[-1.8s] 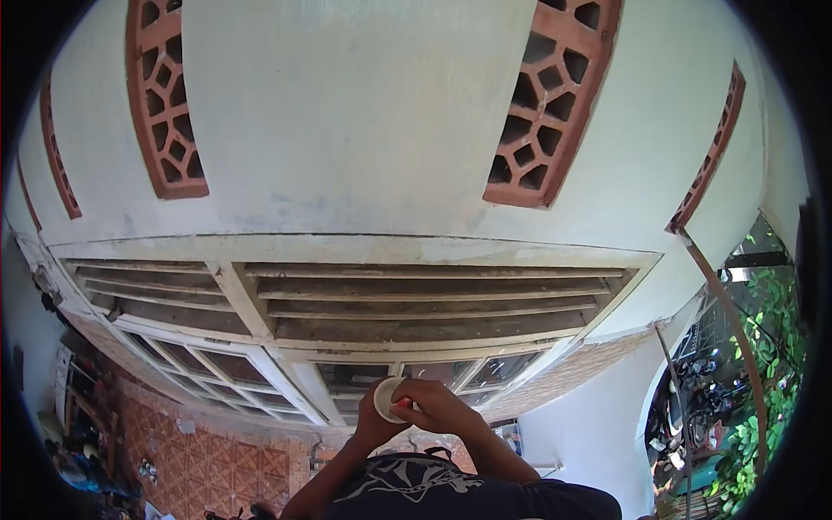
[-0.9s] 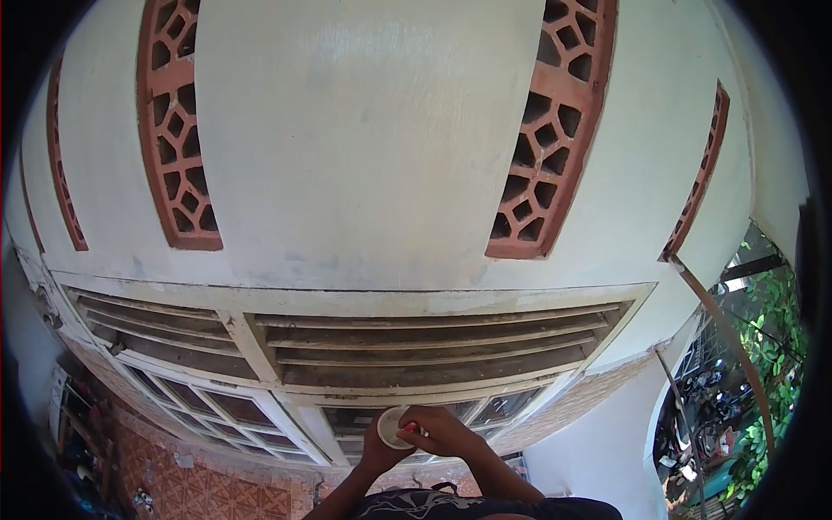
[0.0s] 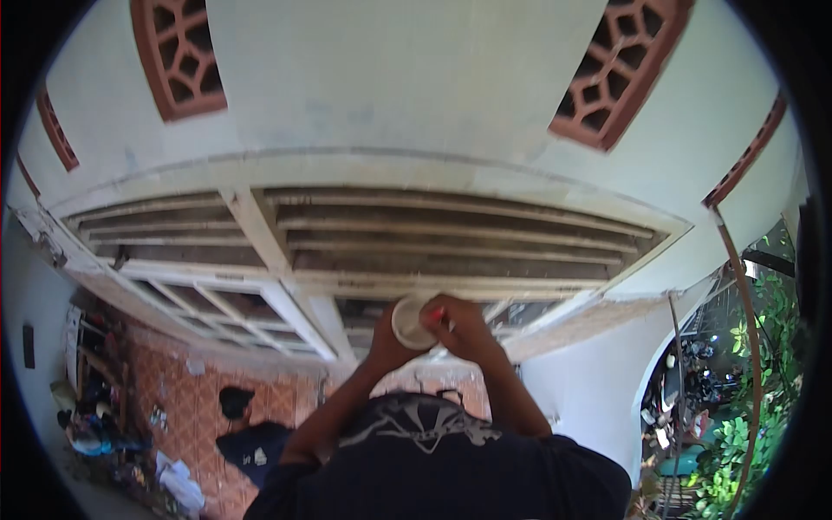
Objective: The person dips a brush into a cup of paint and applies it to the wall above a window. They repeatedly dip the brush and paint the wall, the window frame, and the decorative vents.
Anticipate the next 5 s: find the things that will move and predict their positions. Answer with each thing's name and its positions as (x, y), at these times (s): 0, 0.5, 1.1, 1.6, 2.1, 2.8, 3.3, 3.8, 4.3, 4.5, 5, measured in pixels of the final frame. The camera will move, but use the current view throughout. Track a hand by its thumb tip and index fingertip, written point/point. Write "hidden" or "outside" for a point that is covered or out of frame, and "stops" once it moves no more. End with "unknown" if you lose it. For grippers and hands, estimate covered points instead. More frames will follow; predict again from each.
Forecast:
white paint cup: (416, 321) (411, 317) (403, 322) (404, 327) (398, 327) (377, 333) (414, 317) (429, 291) (438, 271) (428, 283) (397, 312)
paintbrush with red-tipped handle: (429, 318) (449, 309) (444, 303) (455, 305) (454, 300) (429, 292) (468, 290) (496, 297) (627, 220) (758, 84) hidden
left hand: (439, 341)/(413, 298) (429, 340)/(408, 293) (424, 343)/(400, 297) (424, 345)/(403, 303) (422, 347)/(393, 302) (404, 346)/(368, 309) (436, 334)/(410, 293) (452, 322)/(436, 273) (458, 304)/(440, 253) (451, 320)/(436, 268) (416, 338)/(399, 296)
right hand: (425, 319)/(427, 313) (488, 288)/(473, 290) (497, 284)/(479, 289) (516, 290)/(495, 290) (506, 283)/(487, 287) (475, 269)/(458, 276) (530, 282)/(507, 281) (547, 317)/(521, 295) (660, 241)/(657, 228) unknown

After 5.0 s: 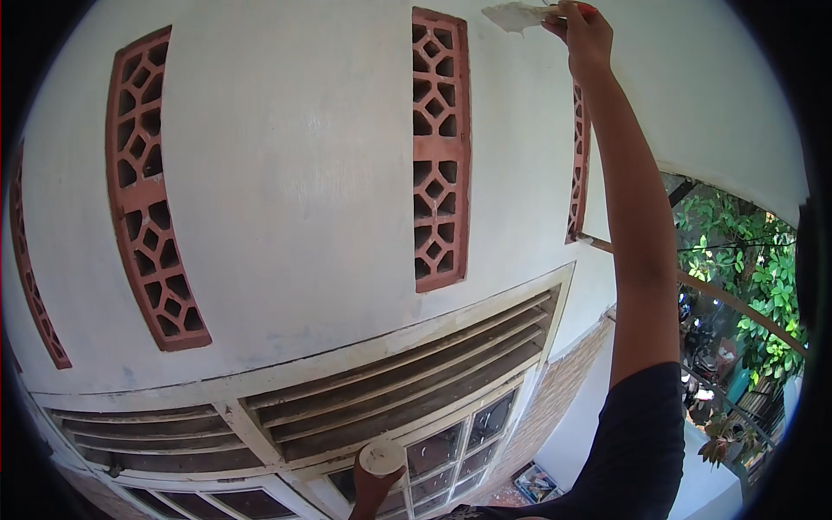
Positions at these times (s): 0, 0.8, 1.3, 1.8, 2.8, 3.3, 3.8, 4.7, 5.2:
white paint cup: (382, 458) (377, 461) (378, 464) (380, 467) (398, 465) (400, 463) (394, 466) (398, 470) (403, 466)
paintbrush with red-tipped handle: (537, 16) (517, 27) (518, 29) (530, 30) (523, 84) (520, 67) (519, 85) (532, 63) (523, 205)
left hand: (406, 469)/(378, 447) (403, 468)/(373, 451) (403, 474)/(373, 456) (405, 477)/(378, 460) (424, 474)/(395, 457) (424, 472)/(396, 456) (418, 474)/(391, 459) (422, 476)/(395, 463) (427, 473)/(401, 460)
right hand: (567, 1)/(562, 4) (539, 16)/(535, 16) (545, 21)/(540, 23) (555, 22)/(549, 21) (544, 76)/(541, 80) (541, 39)/(540, 43) (539, 82)/(536, 80) (549, 62)/(547, 61) (541, 209)/(543, 204)

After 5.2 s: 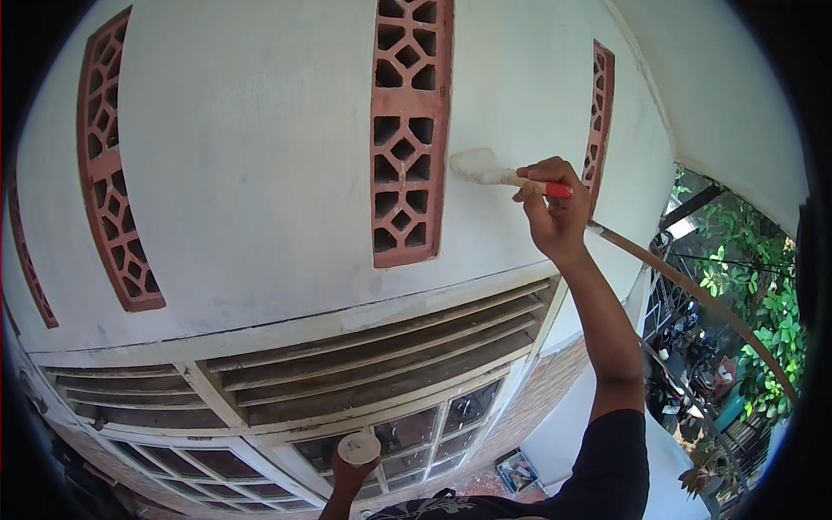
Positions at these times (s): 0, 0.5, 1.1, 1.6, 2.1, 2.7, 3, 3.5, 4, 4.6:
white paint cup: (359, 448) (351, 453) (356, 454) (353, 452) (349, 454) (359, 452) (355, 454) (345, 460) (356, 458) (360, 454)
paintbrush with red-tipped handle: (504, 175) (510, 94) (500, 167) (503, 206) (549, 68) (494, 227) (514, 191) (484, 145) (509, 97) (479, 285)
left hand: (381, 460)/(358, 441) (374, 464)/(348, 445) (378, 467)/(354, 447) (376, 465)/(352, 444) (371, 465)/(346, 446) (381, 465)/(356, 444) (377, 468)/(353, 446) (367, 471)/(343, 452) (378, 469)/(356, 451) (383, 465)/(357, 447)
right hand: (528, 183)/(531, 177) (541, 64)/(537, 70) (517, 170)/(524, 168) (528, 189)/(527, 190) (561, 45)/(556, 48) (518, 232)/(523, 224) (534, 163)/(533, 166) (489, 105)/(490, 109) (536, 111)/(533, 98) (498, 304)/(501, 287)

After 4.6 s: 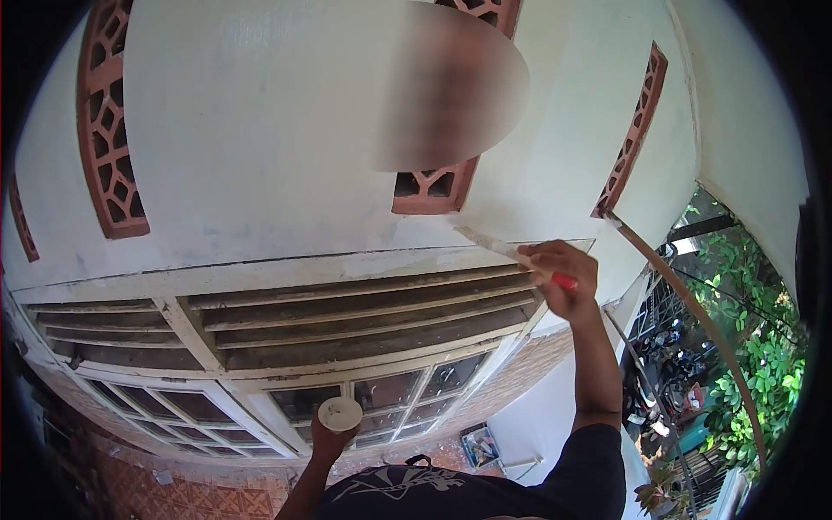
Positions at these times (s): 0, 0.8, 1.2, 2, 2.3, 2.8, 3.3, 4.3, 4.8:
white paint cup: (339, 413) (343, 417) (343, 417) (348, 417) (344, 417) (346, 416) (350, 416) (316, 424) (290, 428)
paintbrush with red-tipped handle: (508, 251) (526, 198) (509, 263) (540, 162) (494, 257) (495, 258) (494, 266) (478, 266) (378, 270)
left hand: (363, 428)/(338, 405) (366, 430)/(340, 407) (366, 430)/(341, 407) (370, 430)/(345, 408) (367, 430)/(342, 408) (369, 428)/(344, 406) (372, 427)/(347, 406) (337, 436)/(314, 414) (312, 443)/(289, 419)
right hand: (524, 276)/(532, 258) (525, 221)/(527, 205) (521, 288)/(527, 271) (546, 198)/(551, 188) (497, 292)/(502, 284) (493, 292)/(497, 284) (491, 300)/(502, 294) (478, 292)/(492, 287) (390, 290)/(399, 280)

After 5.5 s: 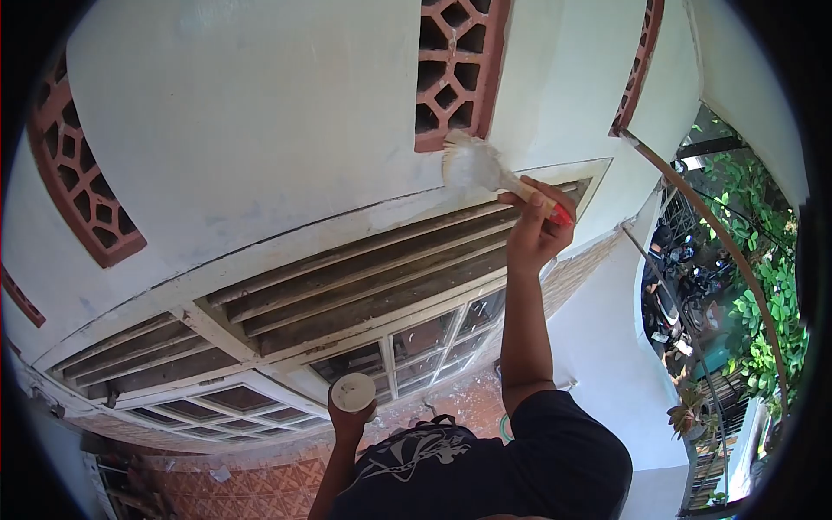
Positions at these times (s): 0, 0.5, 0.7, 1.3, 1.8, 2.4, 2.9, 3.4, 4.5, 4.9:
white paint cup: (352, 391) (375, 387) (372, 390) (341, 404) (342, 402) (356, 400) (374, 386) (390, 390) (395, 385) (401, 385)
paintbrush with red-tipped handle: (502, 178) (570, 185) (532, 187) (413, 233) (473, 223) (508, 236) (496, 261) (501, 254) (501, 189) (536, 185)
left hand: (377, 402)/(350, 383) (402, 396)/(372, 376) (398, 399)/(368, 379) (367, 414)/(337, 394) (366, 416)/(341, 392) (380, 410)/(352, 389) (400, 400)/(370, 375) (416, 400)/(383, 376) (421, 394)/(388, 374) (428, 394)/(396, 372)
right hand: (538, 194)/(542, 184) (590, 208)/(596, 198) (539, 206)/(546, 200) (444, 258)/(454, 237) (533, 232)/(523, 219) (548, 241)/(537, 236) (541, 254)/(534, 248) (544, 236)/(542, 231) (545, 184)/(540, 171) (571, 192)/(570, 183)

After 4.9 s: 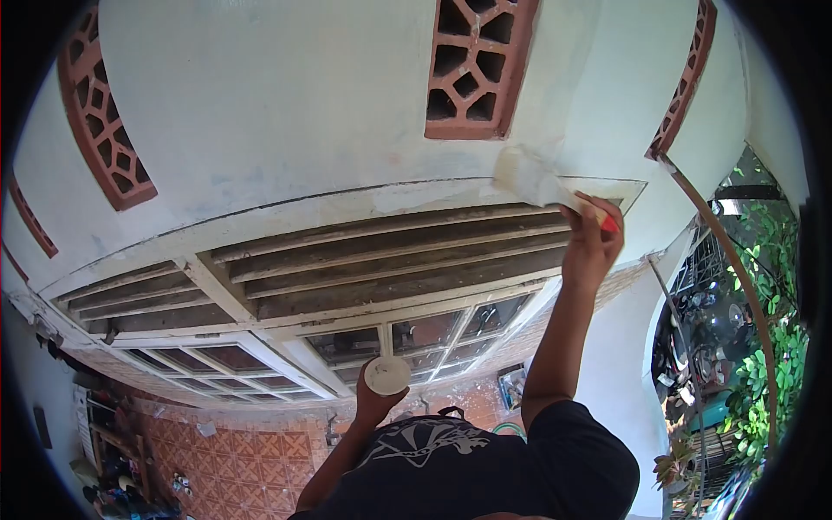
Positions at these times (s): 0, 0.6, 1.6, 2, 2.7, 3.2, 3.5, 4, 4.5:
white paint cup: (386, 374) (387, 373) (398, 333) (402, 338) (394, 341) (396, 337) (404, 337) (415, 329) (418, 325)
paintbrush with red-tipped handle: (555, 192) (443, 217) (455, 301) (418, 327) (424, 327) (450, 302) (452, 312) (470, 309) (465, 314)
left hand: (410, 390)/(384, 360) (412, 388)/(385, 360) (422, 350)/(390, 310) (424, 353)/(396, 316) (419, 357)/(387, 319) (423, 355)/(388, 315) (429, 352)/(395, 313) (441, 346)/(410, 307) (443, 342)/(412, 304)
right hand: (592, 206)/(591, 196) (455, 251)/(465, 242) (490, 282)/(490, 270) (424, 328)/(422, 317) (451, 314)/(453, 300) (486, 292)/(486, 279) (490, 299)/(489, 289) (505, 302)/(508, 290) (493, 309)/(497, 297)

